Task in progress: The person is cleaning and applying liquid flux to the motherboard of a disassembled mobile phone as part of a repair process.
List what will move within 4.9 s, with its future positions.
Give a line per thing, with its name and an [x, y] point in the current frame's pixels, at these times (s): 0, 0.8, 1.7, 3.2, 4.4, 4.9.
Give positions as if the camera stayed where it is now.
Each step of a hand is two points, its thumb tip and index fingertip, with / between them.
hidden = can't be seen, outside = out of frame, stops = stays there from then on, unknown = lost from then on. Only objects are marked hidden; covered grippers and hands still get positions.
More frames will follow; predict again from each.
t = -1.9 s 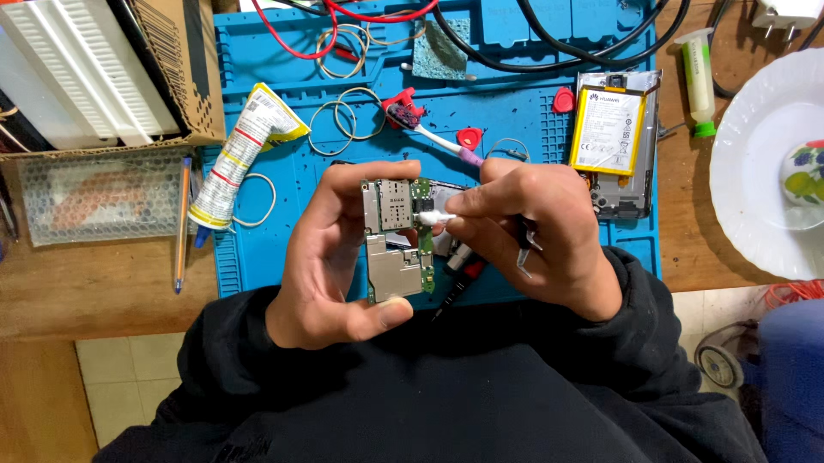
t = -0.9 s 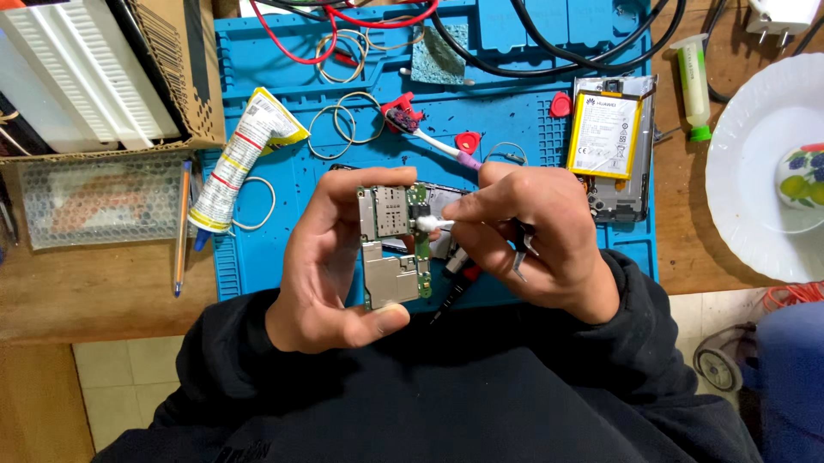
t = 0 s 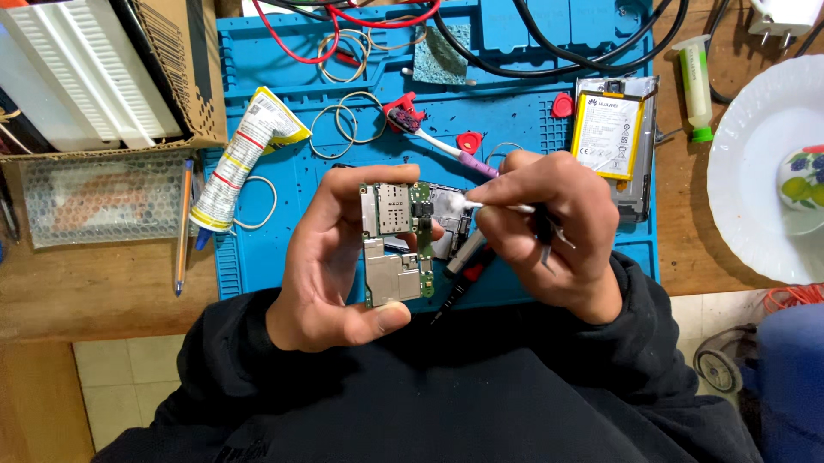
white cotton swab: [482, 205] [448, 216] [443, 218] stops
black curved-tip tweezers: [543, 228] [541, 244] [536, 264] [540, 257] stops
right hand: [485, 197]/[480, 197] [461, 209]/[468, 204] [465, 215]/[468, 209] [462, 216]/[473, 204] [462, 218]/[477, 208] [469, 219]/[475, 211]

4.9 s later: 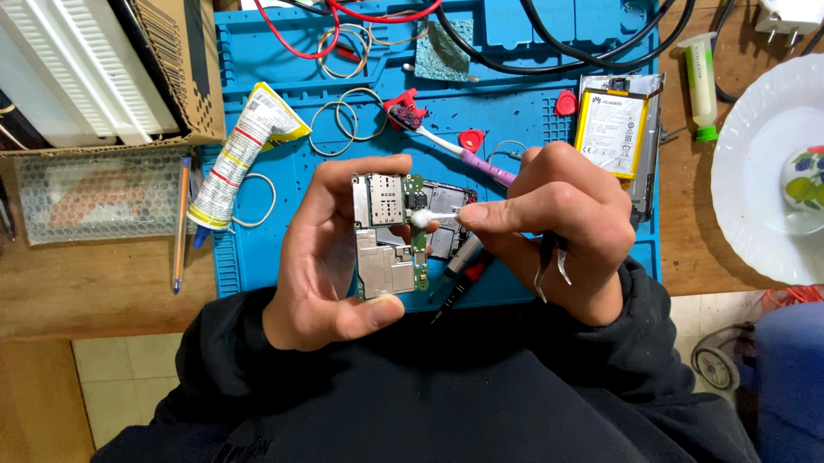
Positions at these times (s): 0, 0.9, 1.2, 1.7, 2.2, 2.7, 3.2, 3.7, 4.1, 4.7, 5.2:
phone motherboard with metal shields: [390, 237] [393, 239] [391, 235] [389, 235] [392, 240] [394, 238] [390, 236] [391, 238] [396, 240] [410, 242] [408, 244]
white cotton swab: [443, 216] [446, 215] [439, 214] [440, 211] [445, 212] [440, 216] [439, 216] [444, 210] [440, 227] [512, 187] [453, 212]
black curved-tip tweezers: [548, 253] [547, 257] [543, 250] [526, 217] [534, 226] [540, 247] [538, 250] [548, 246] [547, 256] [586, 213] [559, 240]
left hand: [396, 305]/[399, 167] [398, 309]/[402, 171] [398, 304]/[398, 169] [395, 307]/[396, 168] [397, 311]/[397, 172] [397, 307]/[398, 171] [394, 303]/[398, 167] [395, 309]/[399, 170] [401, 309]/[404, 170] [430, 301]/[412, 176] [420, 311]/[408, 178]
right hand: [472, 218]/[478, 209] [474, 219]/[478, 217] [458, 232]/[468, 212] [474, 224]/[459, 205] [449, 216]/[453, 191] [456, 211]/[470, 197] [456, 216]/[468, 199] [460, 213]/[471, 199] [460, 227]/[466, 213] [537, 189]/[528, 184] [472, 198]/[481, 198]

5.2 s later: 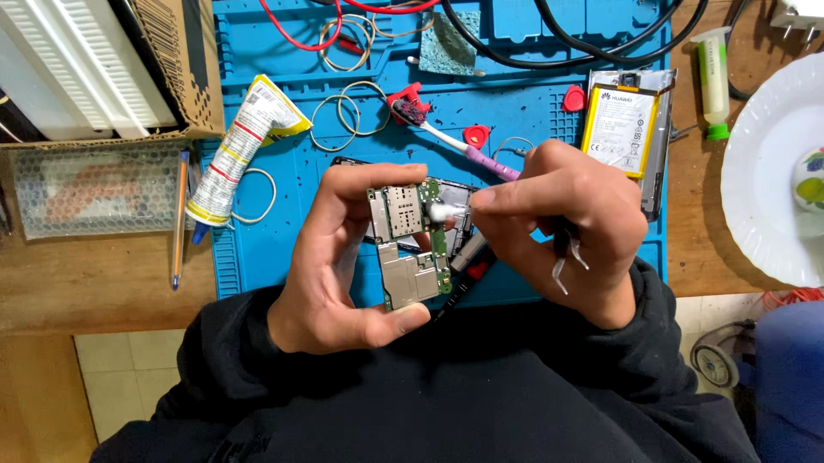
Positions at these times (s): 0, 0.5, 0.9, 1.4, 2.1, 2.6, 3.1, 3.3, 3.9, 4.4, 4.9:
black curved-tip tweezers: [565, 242] [566, 248] [582, 250] [557, 245] [549, 240] [539, 246] [557, 252] [562, 250] [563, 263] [557, 267] [559, 259]
right hand: [476, 197]/[486, 198] [466, 216]/[484, 209] [483, 214]/[504, 209] [465, 226]/[480, 209] [468, 222]/[474, 206] [465, 222]/[470, 209] [463, 223]/[482, 210] [467, 214]/[484, 207] [476, 224]/[490, 220] [477, 229]/[483, 224] [472, 226]/[482, 214]

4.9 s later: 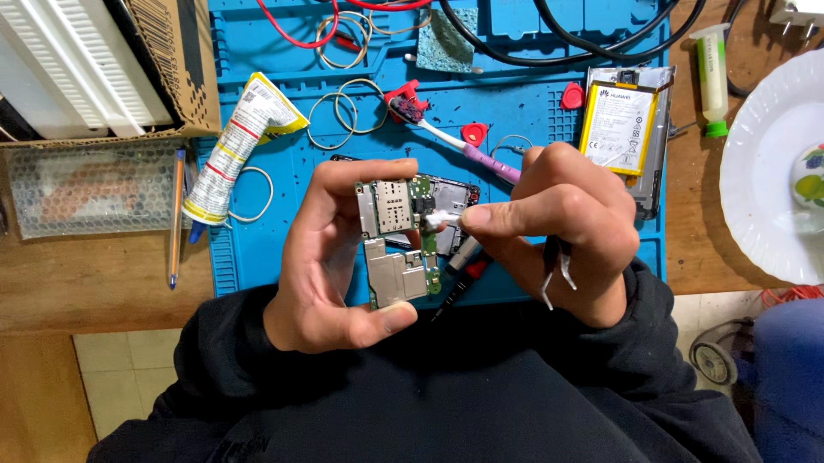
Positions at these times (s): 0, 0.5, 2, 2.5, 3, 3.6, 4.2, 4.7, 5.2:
white cotton swab: [448, 217] [446, 223] [454, 217] [462, 221] [458, 215] [466, 223] [464, 227] [467, 215] [473, 207]
black curved-tip tweezers: [556, 257] [558, 260] [549, 245] [554, 248] [557, 245] [548, 247] [545, 248] [556, 242] [561, 238]
right hand: [469, 225]/[479, 213] [466, 229]/[477, 218] [466, 217]/[469, 201] [471, 222]/[476, 202] [470, 218]/[477, 198] [477, 222]/[475, 210] [480, 227]/[477, 216] [480, 223]/[488, 208] [476, 210]/[488, 191]

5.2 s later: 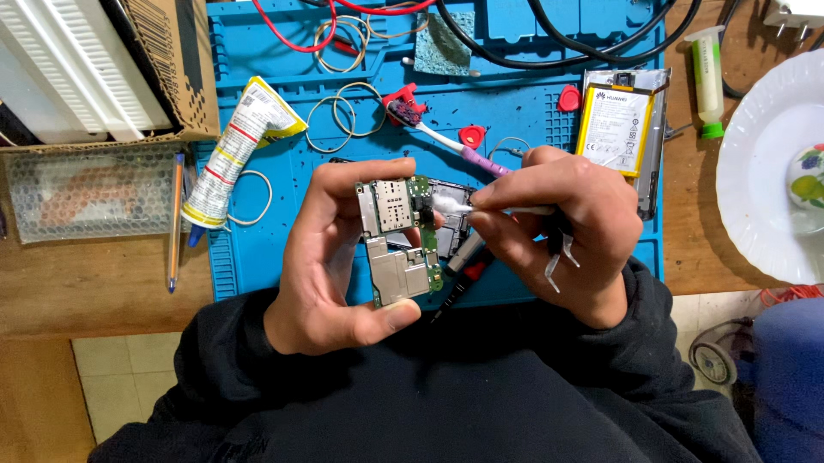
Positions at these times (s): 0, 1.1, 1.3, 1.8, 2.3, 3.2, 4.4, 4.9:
phone motherboard with metal shields: [399, 240] [402, 243] [406, 246] [413, 251] [414, 245] [423, 249] [421, 264] [429, 266]
white cotton swab: [471, 208] [447, 221] [445, 223] [452, 212] [458, 217] [455, 226] [455, 243] [455, 247]
black curved-tip tweezers: [559, 239] [545, 249] [542, 247] [521, 241] [540, 243] [533, 248] [525, 241] [525, 244]
left hand: [414, 313]/[402, 173] [415, 312]/[404, 176] [419, 314]/[407, 178] [428, 314]/[410, 185] [431, 307]/[410, 180] [438, 306]/[421, 183] [429, 326]/[425, 201] [435, 324]/[440, 199]
right hand: [474, 211]/[486, 193] [452, 217]/[466, 213] [457, 245]/[467, 215] [461, 220]/[460, 211] [467, 219]/[472, 206] [456, 222]/[467, 218] [477, 239]/[476, 254] [474, 243]/[484, 256]

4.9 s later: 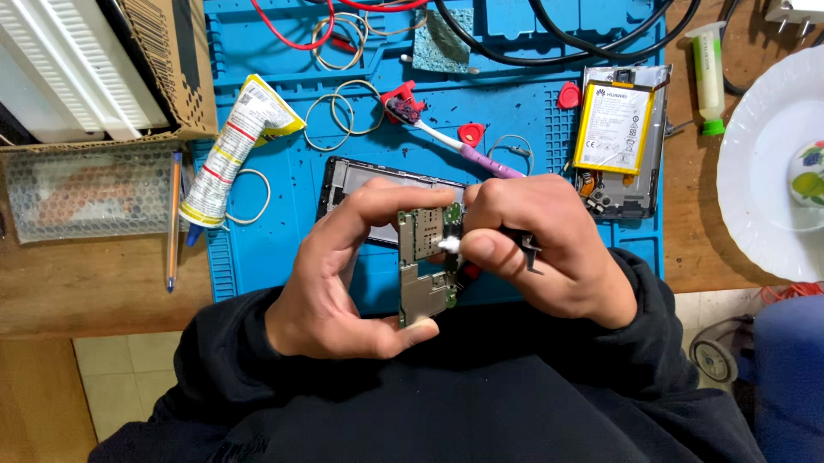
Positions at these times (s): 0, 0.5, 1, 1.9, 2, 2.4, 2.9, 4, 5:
white cotton swab: [453, 244] [458, 249] [474, 231] [455, 234] [453, 234] [455, 229] [456, 235] [456, 239] [468, 169]
black curved-tip tweezers: [524, 242] [534, 245] [551, 231] [534, 243] [530, 244] [537, 242] [540, 246] [539, 248] [542, 196]
left hand: [434, 322]/[439, 197] [427, 327]/[435, 196] [426, 325]/[427, 197] [421, 324]/[429, 189] [422, 322]/[429, 187] [420, 322]/[424, 188] [418, 321]/[426, 187] [422, 320]/[429, 189] [452, 323]/[438, 208]
right hand: [472, 240]/[483, 254] [475, 245]/[486, 258] [498, 221]/[506, 241] [465, 239]/[471, 230] [461, 241]/[472, 232] [461, 240]/[474, 226] [463, 248]/[480, 243] [467, 247]/[487, 253] [480, 177]/[482, 168]

